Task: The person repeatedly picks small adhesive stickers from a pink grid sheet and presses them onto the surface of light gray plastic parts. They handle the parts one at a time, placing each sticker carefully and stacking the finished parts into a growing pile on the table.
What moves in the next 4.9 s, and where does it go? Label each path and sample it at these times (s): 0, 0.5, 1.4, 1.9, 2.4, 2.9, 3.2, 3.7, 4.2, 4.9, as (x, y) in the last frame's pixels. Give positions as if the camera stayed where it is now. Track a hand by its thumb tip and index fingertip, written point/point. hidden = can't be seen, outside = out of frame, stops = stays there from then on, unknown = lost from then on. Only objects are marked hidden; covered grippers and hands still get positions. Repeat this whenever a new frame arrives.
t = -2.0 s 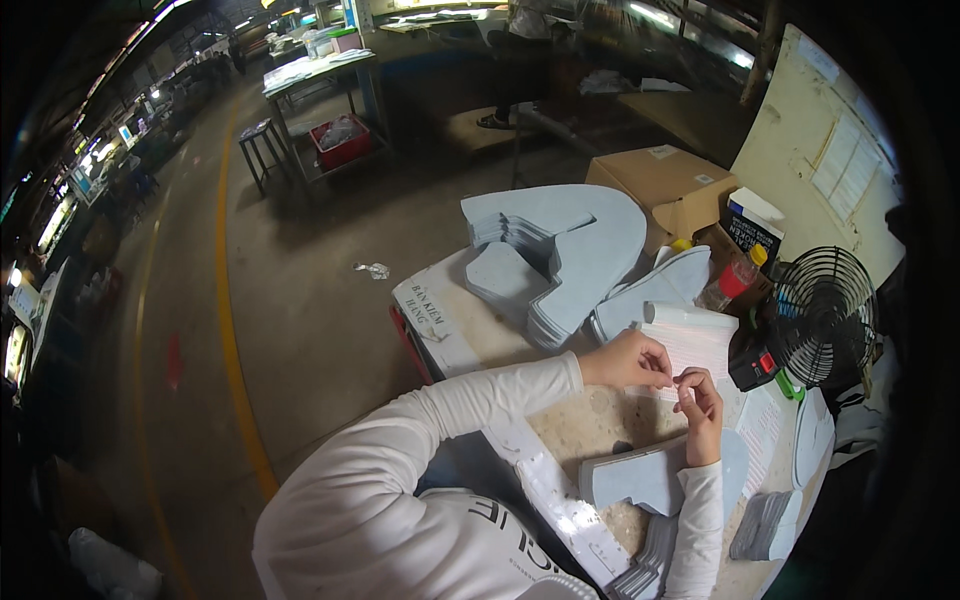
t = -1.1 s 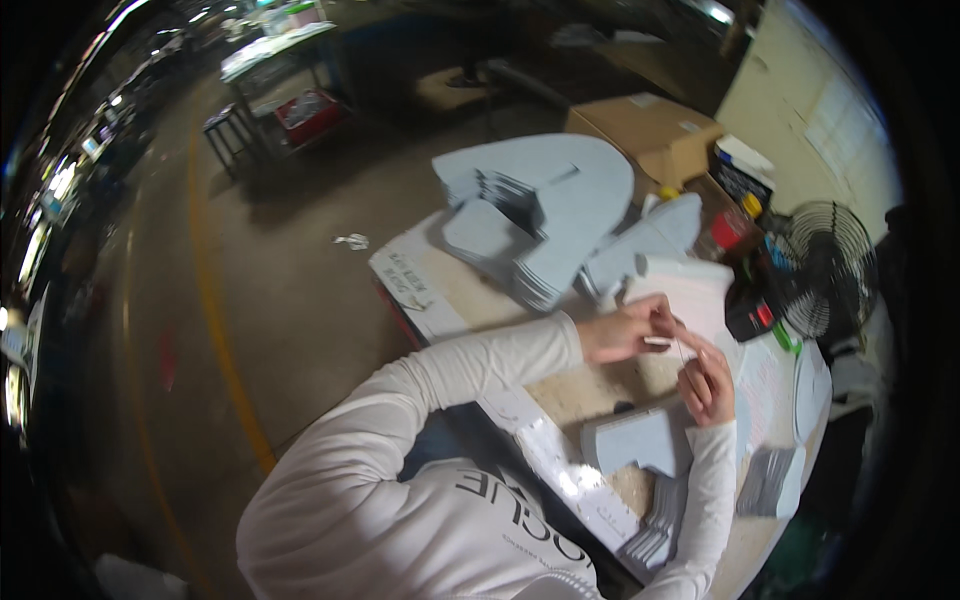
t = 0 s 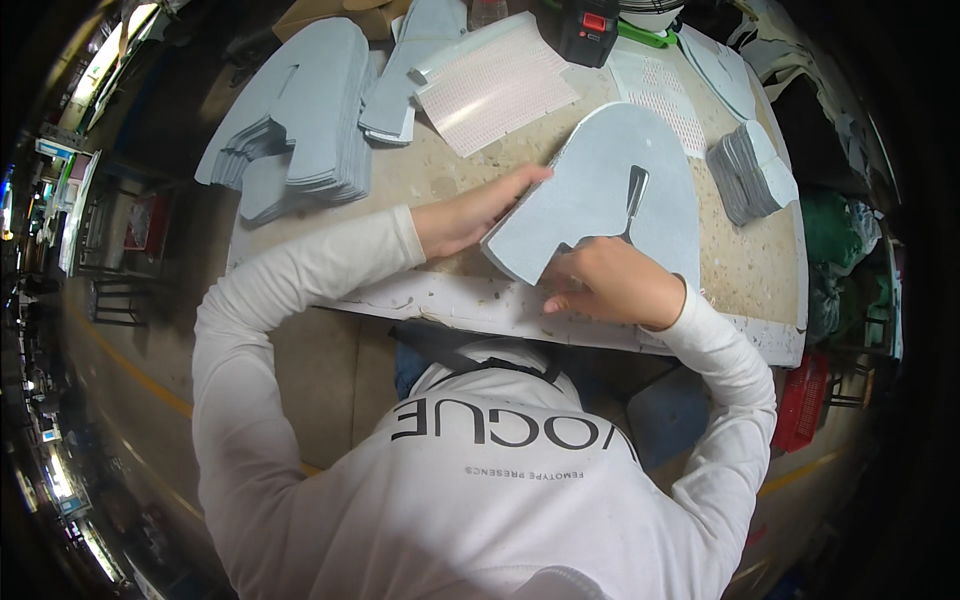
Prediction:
stack of light gray U-shaped parts: (615, 187) (614, 178) (629, 172) (643, 155) (640, 151) (634, 164) (638, 147) (627, 171) (616, 168) (589, 185)
left hand: (548, 173)/(550, 200) (559, 195)/(566, 211) (547, 265)/(549, 256) (471, 271)/(446, 249) (542, 225)/(541, 132) (536, 249)/(546, 152) (539, 237)/(544, 186) (524, 245)/(539, 189) (506, 276)/(529, 235) (488, 288)/(499, 250)
right hand: (551, 311)/(553, 284) (557, 310)/(562, 281) (523, 265)/(505, 221) (549, 224)/(548, 162) (539, 256)/(542, 203) (505, 290)/(520, 246) (564, 243)/(587, 220) (559, 306)/(572, 277) (614, 211)/(622, 188) (538, 28)/(539, 32)

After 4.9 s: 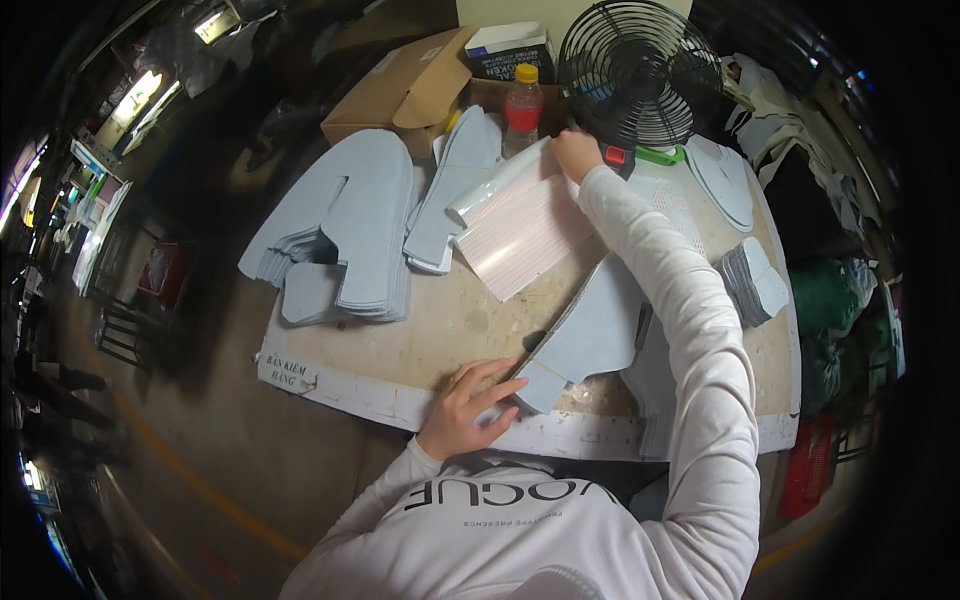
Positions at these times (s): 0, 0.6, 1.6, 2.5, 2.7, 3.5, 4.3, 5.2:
stack of light gray U-shaped parts: (603, 318) (602, 352) (627, 319) (618, 324) (614, 320) (626, 313) (620, 305) (609, 295)
thin yellow rubber band: hidden (544, 305) hidden hidden hidden hidden hidden (653, 388)
left hand: (511, 410)/(524, 380) (531, 330)/(531, 309) (631, 381)/(635, 399) (623, 393)/(631, 411) (607, 381)/(613, 401) (599, 409)/(573, 394) (628, 444)/(666, 386) (632, 445)/(643, 387)
right hand: (561, 151)/(561, 154) (558, 316)/(567, 306) (708, 393)/(688, 366) (641, 450)/(655, 424) (606, 452)/(600, 446) (628, 445)/(652, 400) (597, 473)/(620, 440) (627, 470)/(645, 452)

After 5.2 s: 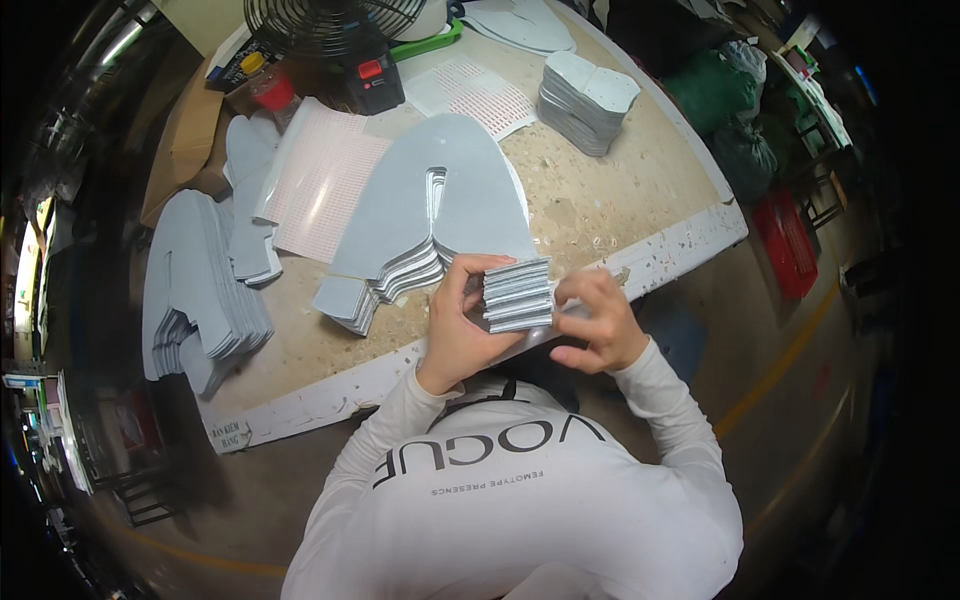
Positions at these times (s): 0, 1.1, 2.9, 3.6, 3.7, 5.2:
stack of light gray U-shaped parts: (435, 195) (506, 220) (698, 196) stops
stack of light gray U-shaped parts: (198, 279) (198, 279) (198, 279) (206, 273) (205, 271) (107, 413)
flat pink grid sticker sheet: (327, 187) (327, 187) (419, 200) (434, 151) stops
left hand: (534, 326)/(504, 262) (363, 301)/(360, 288) (289, 231)/(278, 216) (181, 207)/(178, 222) (181, 208)/(178, 221) (64, 459)/(31, 412)
right hand: (551, 352)/(562, 324) (550, 159)/(544, 158) (439, 134)/(428, 122) (486, 103)/(481, 98) (486, 104)/(481, 99) (477, 106)/(468, 91)

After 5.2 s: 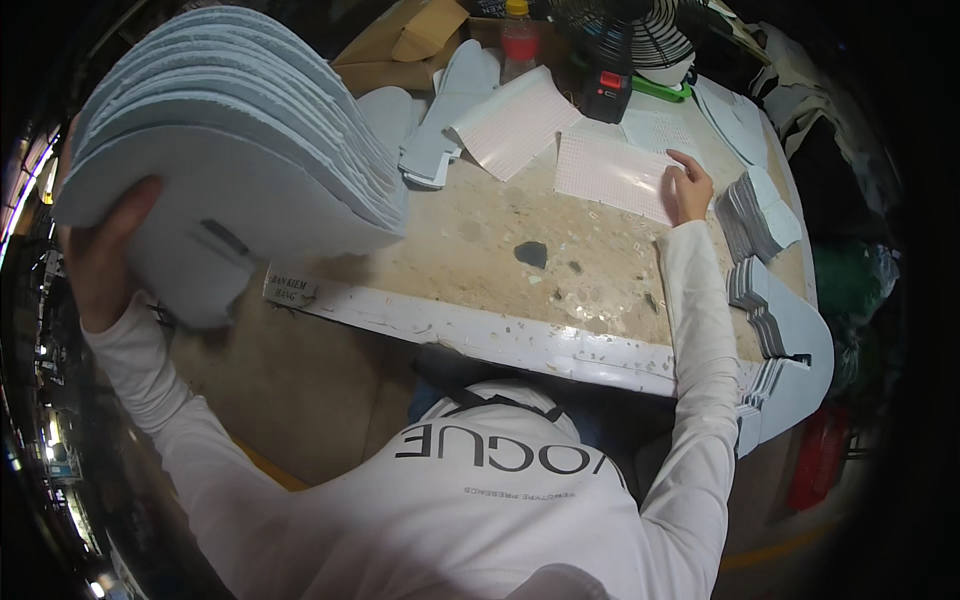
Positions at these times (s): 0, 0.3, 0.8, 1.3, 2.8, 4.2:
stack of light gray U-shaped parts: (233, 172) (508, 266) (617, 269) stops
flat pink grid sticker sheet: (615, 177) (649, 148) (661, 138) (595, 221) (586, 234) (581, 238)
left hand: (139, 183)/(133, 123) (424, 191)/(426, 142) (601, 154)/(575, 153) (596, 183)/(598, 167) (595, 188)/(589, 189) (590, 214)/(601, 204)
right hand: (670, 167)/(669, 150) (705, 153)/(708, 134) (724, 165)/(727, 148) (645, 186)/(643, 166) (638, 191)/(643, 154) (623, 204)/(627, 145)

